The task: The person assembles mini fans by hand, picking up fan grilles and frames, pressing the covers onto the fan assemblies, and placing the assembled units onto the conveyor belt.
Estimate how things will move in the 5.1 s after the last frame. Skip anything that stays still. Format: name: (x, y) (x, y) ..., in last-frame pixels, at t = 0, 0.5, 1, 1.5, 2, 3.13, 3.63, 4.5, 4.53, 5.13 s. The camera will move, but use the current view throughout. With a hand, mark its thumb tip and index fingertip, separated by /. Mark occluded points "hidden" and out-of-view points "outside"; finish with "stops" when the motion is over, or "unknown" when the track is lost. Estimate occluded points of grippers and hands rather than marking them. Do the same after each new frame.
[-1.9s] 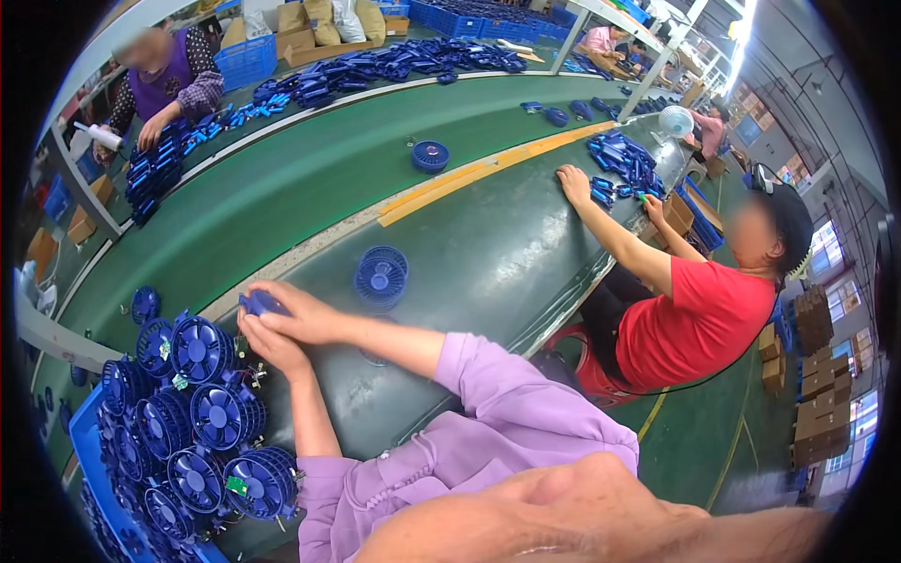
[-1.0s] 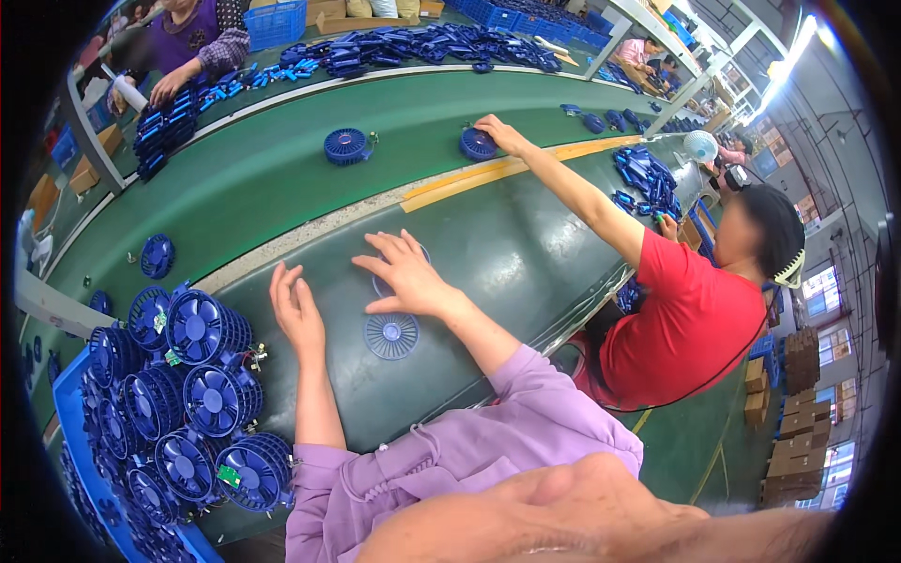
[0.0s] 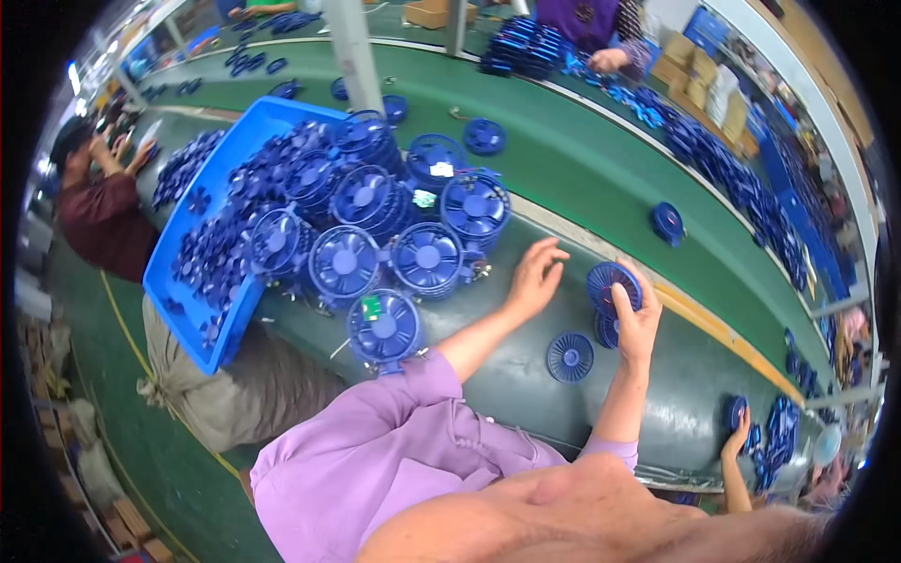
blue mini fan housing: (474, 205) (480, 203) (497, 192) (552, 270) (552, 251) (556, 251) (546, 239) (676, 239) stops
round blue fan grille: (614, 289) (485, 195) (503, 190) (556, 271) (554, 253) hidden hidden hidden hidden hidden
round blue fan grille: (608, 328) (608, 328) (608, 328) (608, 328) (608, 328) (608, 328) (608, 328) (615, 320) (616, 322) (597, 195)
left hand: (558, 267)/(562, 256) (562, 269)/(557, 244) (560, 255)/(554, 227) (531, 246)/(551, 242) (550, 263)/(554, 240) (546, 256)/(547, 241) (536, 245)/(538, 228) (558, 266)/(565, 254) (558, 266)/(565, 254) (548, 266)/(556, 255)
right hand: (614, 286)/(619, 262) (486, 183)/(487, 158) (480, 217)/(508, 156) (529, 286)/(565, 244) (556, 256)/(555, 233) (550, 259)/(548, 233) (541, 245)/(540, 227) (602, 334)/(617, 312) (607, 327)/(620, 307) (592, 190)/(611, 178)

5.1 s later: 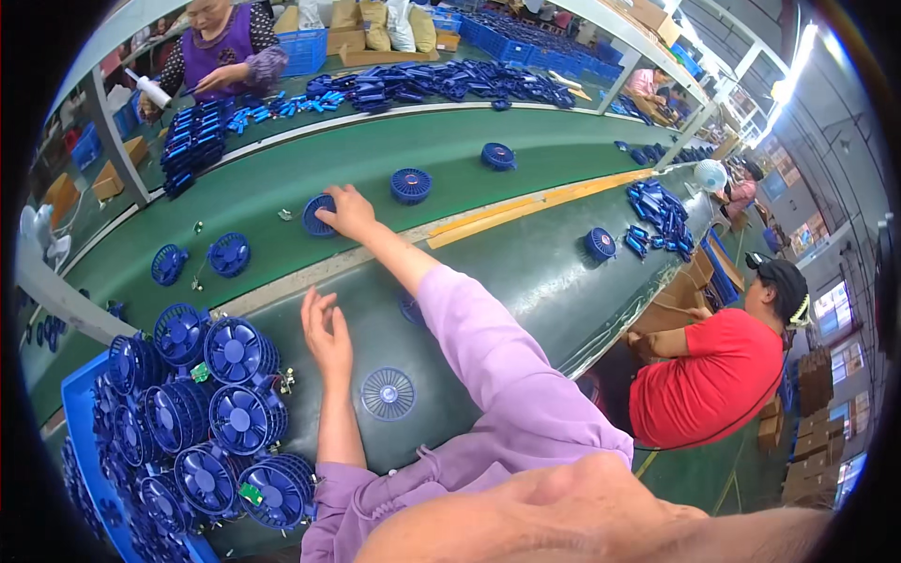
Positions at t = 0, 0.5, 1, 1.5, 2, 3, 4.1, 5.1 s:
blue mini fan housing: (321, 217) (347, 199) (349, 195) (329, 295) (354, 329) (381, 308) (367, 213) (426, 197)
blue mini fan housing: (228, 253) (228, 253) (228, 253) (228, 253) (228, 253) (228, 253) (228, 253) (359, 207)
round blue fan grille: (322, 213) (348, 194) (344, 194) (318, 289) (332, 321) hidden hidden hidden
round blue fan grille: (412, 307) (412, 307) (412, 307) (412, 307) (412, 307) (412, 307) (412, 307) (370, 197)
right hand: (318, 212)/(324, 186) (349, 184)/(351, 169) (330, 212)/(345, 179) (317, 311)/(307, 269) (325, 355)/(313, 291) (343, 285)/(299, 301) (366, 223)/(383, 185) (368, 197)/(370, 173)

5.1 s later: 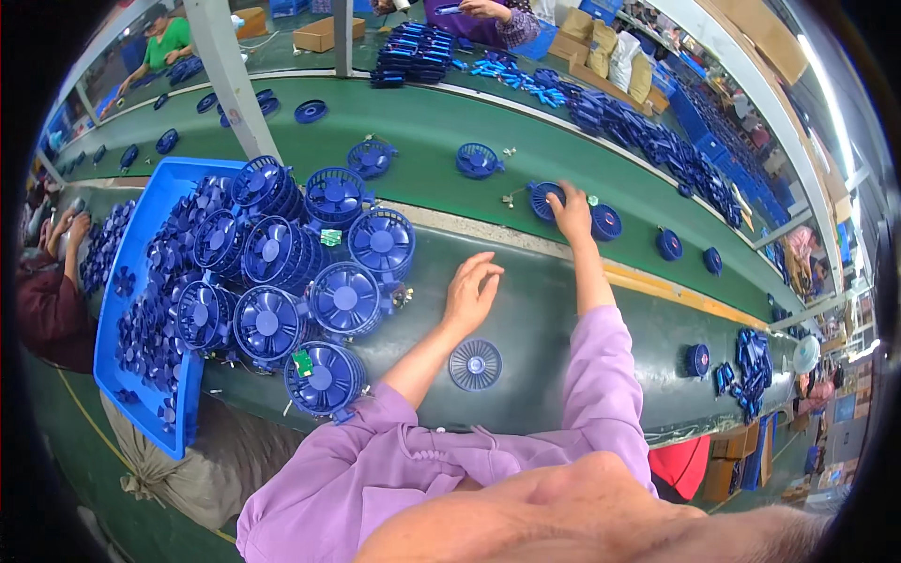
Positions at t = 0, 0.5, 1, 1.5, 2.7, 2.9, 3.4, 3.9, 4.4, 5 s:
blue mini fan housing: (546, 201) (543, 196) (564, 198) (462, 269) (532, 272) (571, 280) (638, 235) (680, 243) stops
blue mini fan housing: (477, 160) (477, 160) (477, 160) (477, 160) (477, 160) (477, 160) (477, 160) (583, 193) (558, 201) (514, 244)
round blue fan grille: (550, 198) (551, 192) (569, 194) (489, 249) hidden hidden hidden hidden hidden hidden
round blue fan grille: (474, 365) (474, 365) (474, 365) (474, 365) (474, 365) (474, 365) (474, 365) (465, 367) (526, 275) (496, 241)
left hand: (493, 278)/(495, 270) (497, 276)/(500, 268) (500, 276)/(501, 268) (499, 266)/(466, 226) (501, 255)/(488, 227) (510, 245)/(508, 227) (576, 220)/(561, 193) (545, 186)/(537, 168) (507, 203)/(508, 184) (463, 216)/(489, 217)
right hand: (546, 197)/(558, 179) (540, 203)/(562, 180) (559, 202)/(580, 180) (505, 247)/(494, 231) (509, 256)/(484, 242) (520, 267)/(516, 231) (602, 220)/(613, 214) (470, 393)/(453, 345) (513, 284)/(512, 272) (483, 257)/(499, 219)

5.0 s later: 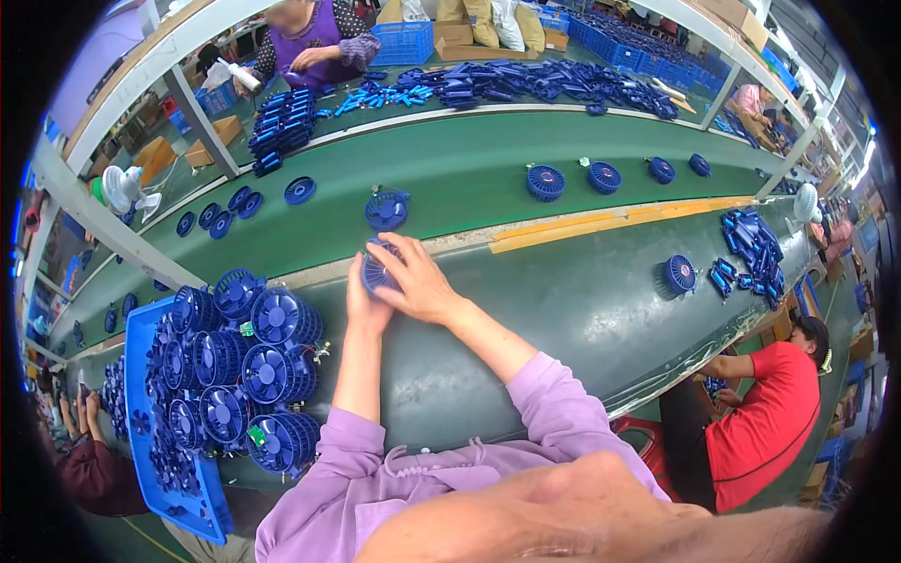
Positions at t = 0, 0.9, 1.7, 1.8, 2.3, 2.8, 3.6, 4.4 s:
blue mini fan housing: (545, 183) (545, 183) (545, 183) (545, 183) (545, 183) (545, 183) (545, 183) (625, 166)
blue mini fan housing: (377, 267) (373, 255) (373, 255) (373, 256) (386, 220) (511, 172) (536, 168) (555, 249)
blue mini fan housing: (386, 211) (386, 211) (386, 211) (386, 211) (386, 211) (454, 198) (463, 239) hidden
left hand: (355, 255)/(380, 244) (368, 258)/(370, 242) (378, 257)/(367, 236) (386, 262)/(373, 239) (397, 226)/(385, 208) (440, 200)/(424, 188) (441, 224)/(442, 216) unknown
right hand: (382, 285)/(375, 245) (390, 264)/(386, 230) (391, 266)/(384, 233) (393, 256)/(379, 235) (402, 224)/(395, 217) (495, 195)/(516, 170) (513, 181)/(536, 158) (603, 172)/(628, 156)

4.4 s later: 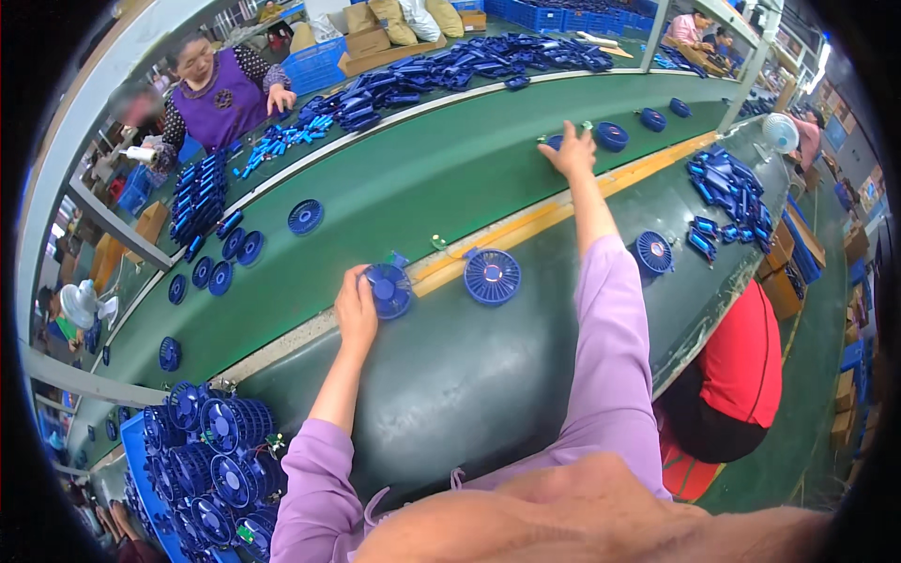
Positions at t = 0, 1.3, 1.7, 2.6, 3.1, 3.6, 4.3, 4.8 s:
blue mini fan housing: (559, 144) (569, 241) stops
blue mini fan housing: hidden (343, 297) (349, 297) (332, 299) (256, 361) (260, 367) (197, 408) (208, 386)
round blue fan grille: (304, 217) (304, 217) (304, 217) (304, 217) (354, 186) (293, 202) (281, 335) (321, 351)
round blue fan grille: (249, 248) (249, 248) (249, 248) (249, 248) (249, 248) (267, 236) (301, 336) (378, 375)
round blue fan grille: hidden (213, 259) (213, 259) (213, 259) (213, 259) (213, 259) (213, 259) (285, 209)
right hand: (541, 151)/(566, 125) (434, 187)/(438, 154) (551, 143)/(548, 125) (354, 175)/(355, 140) (371, 187)/(385, 160) (311, 209)/(312, 184) (320, 324)/(301, 304) (284, 224)/(286, 192)

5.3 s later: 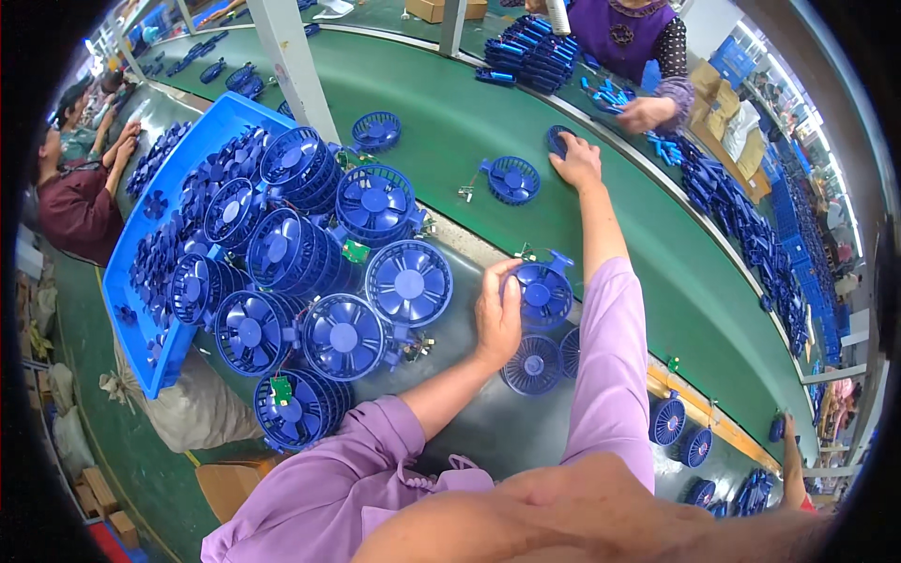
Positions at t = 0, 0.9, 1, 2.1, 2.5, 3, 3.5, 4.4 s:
blue mini fan housing: (539, 296) (533, 293) (529, 293) (578, 347) (558, 321) (561, 353) (571, 357) (724, 392)
blue mini fan housing: (512, 179) (512, 179) (512, 179) (512, 179) (512, 179) (512, 179) (512, 179) (649, 277)
round blue fan grille: (563, 142) (593, 259) (607, 262) (600, 402) (630, 383) (574, 334) (577, 333) hidden
round blue fan grille: (559, 139) (590, 268) (604, 270) (578, 390) (569, 384) stops
left hand: (512, 280)/(514, 263) (505, 266)/(511, 251) (510, 266)/(514, 250) (555, 287)/(553, 277) (539, 261)/(555, 258) (563, 272)/(578, 277) (563, 292)/(566, 292) (632, 269)/(642, 253)
right hand: (547, 158)/(559, 135) (581, 271)/(589, 235) (591, 278)/(602, 243) (581, 379)/(595, 343) (625, 358)/(635, 327) (574, 318)/(598, 285) (565, 328)/(587, 286) (701, 369)/(728, 367)

